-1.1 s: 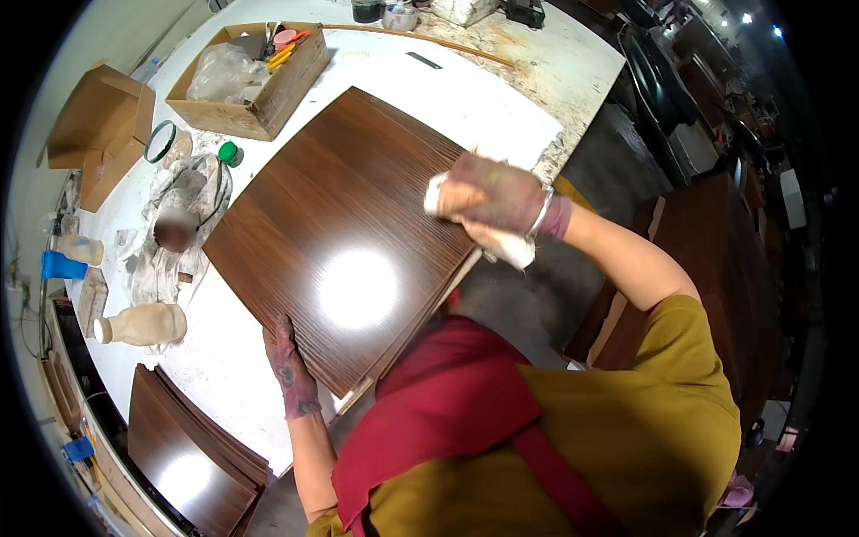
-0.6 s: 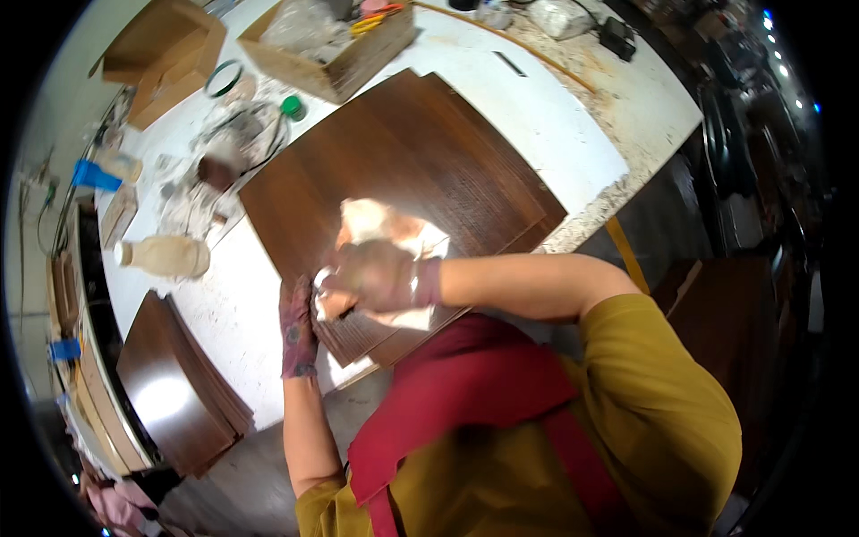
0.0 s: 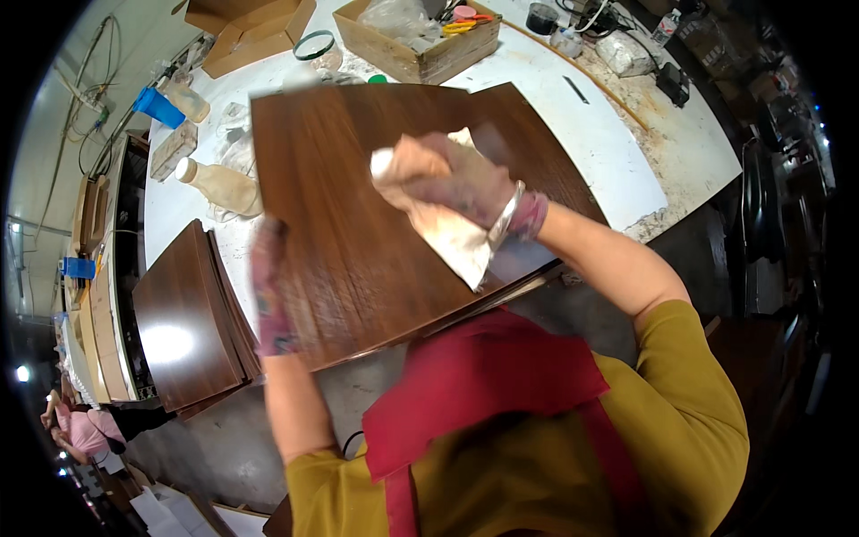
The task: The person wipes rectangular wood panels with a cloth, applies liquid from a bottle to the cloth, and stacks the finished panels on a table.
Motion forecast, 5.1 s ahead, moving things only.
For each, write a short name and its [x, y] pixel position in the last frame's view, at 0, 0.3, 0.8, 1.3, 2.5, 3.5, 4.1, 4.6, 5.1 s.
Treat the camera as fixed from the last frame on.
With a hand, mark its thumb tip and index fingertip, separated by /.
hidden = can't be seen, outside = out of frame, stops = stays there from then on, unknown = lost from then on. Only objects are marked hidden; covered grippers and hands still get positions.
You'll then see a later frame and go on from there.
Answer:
dark brown wood panel: [376, 222] [492, 113] [480, 182] [479, 194] stops
stained white wiping cloth: [436, 212] [667, 145] [622, 198] [613, 210] [487, 133] [525, 111] [536, 118] [522, 111] [531, 82]
left hand: [267, 216]/[291, 199] [618, 84]/[601, 26] [568, 199]/[557, 162] [383, 258]/[361, 250] [389, 132]/[384, 129] [386, 134]/[383, 132] [436, 112]/[428, 90] [455, 112]/[445, 104] [457, 110]/[448, 101]
right hand: [408, 192]/[397, 159] [552, 67]/[511, 41] [602, 166]/[594, 151] [612, 178]/[611, 159] [464, 129]/[459, 126] [506, 95]/[503, 93] [520, 114]/[524, 113] [491, 101]/[497, 104] [512, 68]/[516, 75]

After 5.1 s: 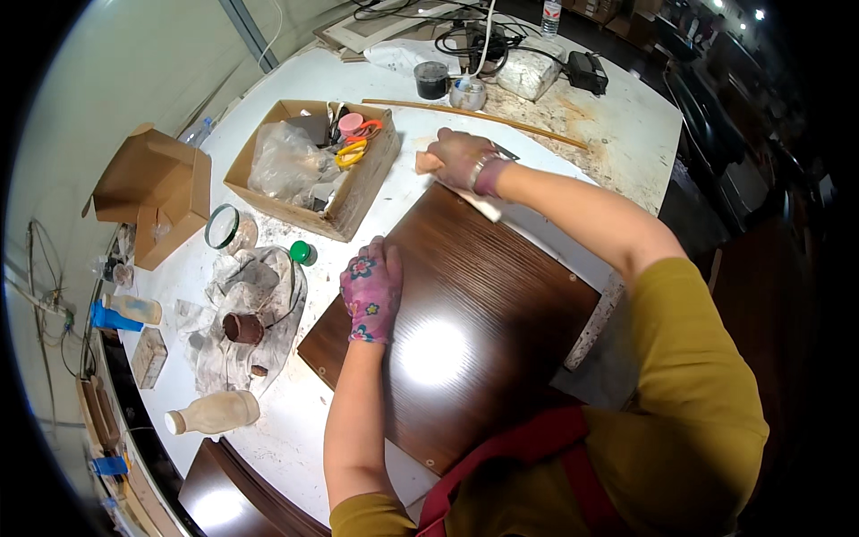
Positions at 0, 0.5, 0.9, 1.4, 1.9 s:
stained white wiping cloth: [454, 176] [447, 200] [453, 193] [489, 350] [346, 465]
left hand: [391, 250]/[379, 240] [391, 250]/[377, 239] [392, 248]/[380, 240] [387, 324]/[394, 300] [314, 476]/[306, 462]
right hand: [427, 172]/[435, 174] [426, 214]/[419, 206] [430, 211]/[428, 205] [487, 355]/[462, 334] [408, 402]/[373, 370]

